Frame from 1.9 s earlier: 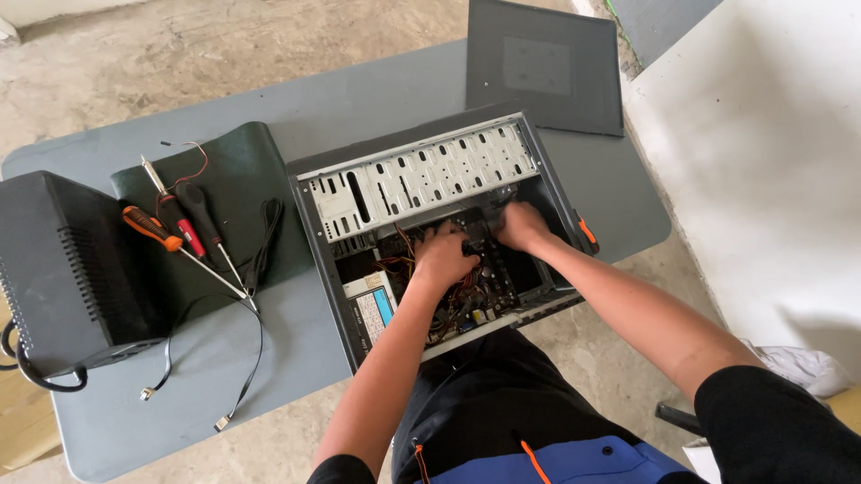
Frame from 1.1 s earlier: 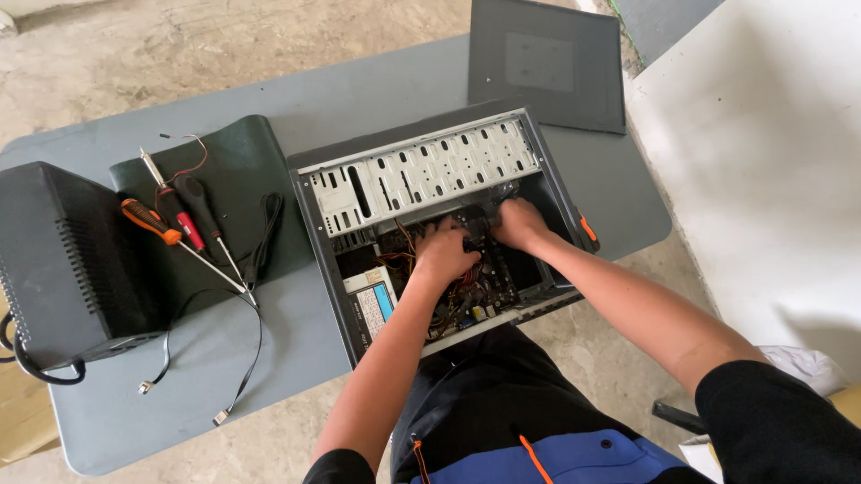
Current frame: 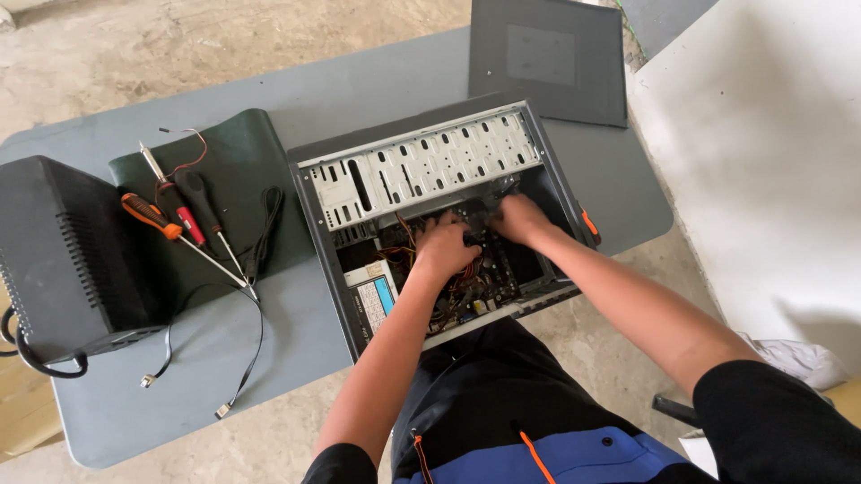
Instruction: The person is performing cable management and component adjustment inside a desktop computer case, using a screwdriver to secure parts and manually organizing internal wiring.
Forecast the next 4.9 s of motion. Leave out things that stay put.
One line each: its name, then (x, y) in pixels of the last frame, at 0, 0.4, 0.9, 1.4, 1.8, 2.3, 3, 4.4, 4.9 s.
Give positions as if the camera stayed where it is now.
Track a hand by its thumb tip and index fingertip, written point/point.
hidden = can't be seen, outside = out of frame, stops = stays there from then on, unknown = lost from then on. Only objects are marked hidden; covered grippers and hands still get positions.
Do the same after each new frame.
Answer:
left hand: (478, 248)/(467, 232) (478, 249)/(466, 233) (478, 250)/(466, 234) (482, 247)/(469, 232) (483, 250)/(466, 237) (490, 236)/(482, 213) (464, 242)/(451, 227) (469, 242)/(461, 232) (467, 241)/(461, 232)
right hand: (485, 227)/(497, 230) (496, 232)/(496, 227) (498, 231)/(500, 228) (497, 236)/(496, 224) (526, 232)/(533, 247) (577, 208)/(564, 217) (471, 243)/(467, 218) (482, 238)/(474, 233) (481, 236)/(476, 229)

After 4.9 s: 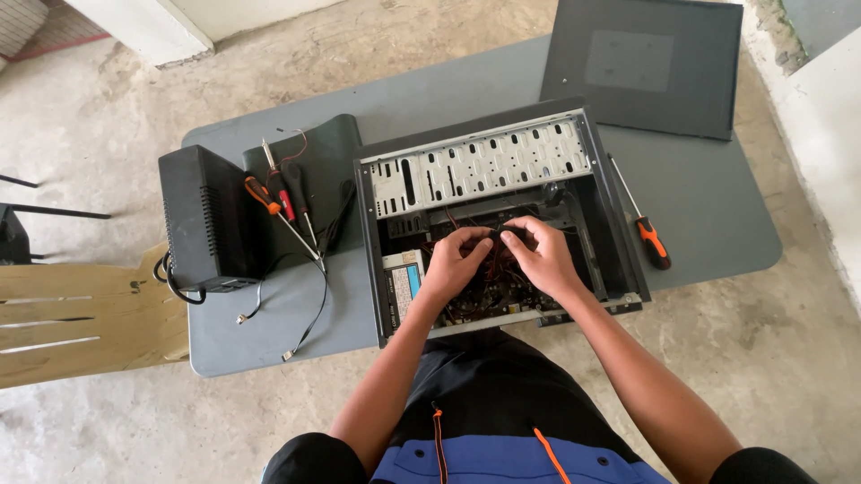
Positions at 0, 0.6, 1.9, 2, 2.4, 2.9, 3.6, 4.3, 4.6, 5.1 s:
right hand: (505, 236)/(504, 229) (505, 237)/(501, 232) (501, 239)/(498, 234) (503, 236)/(500, 229) (509, 246)/(499, 223) (505, 241)/(502, 220) (504, 235)/(502, 230) (505, 246)/(500, 244) stops

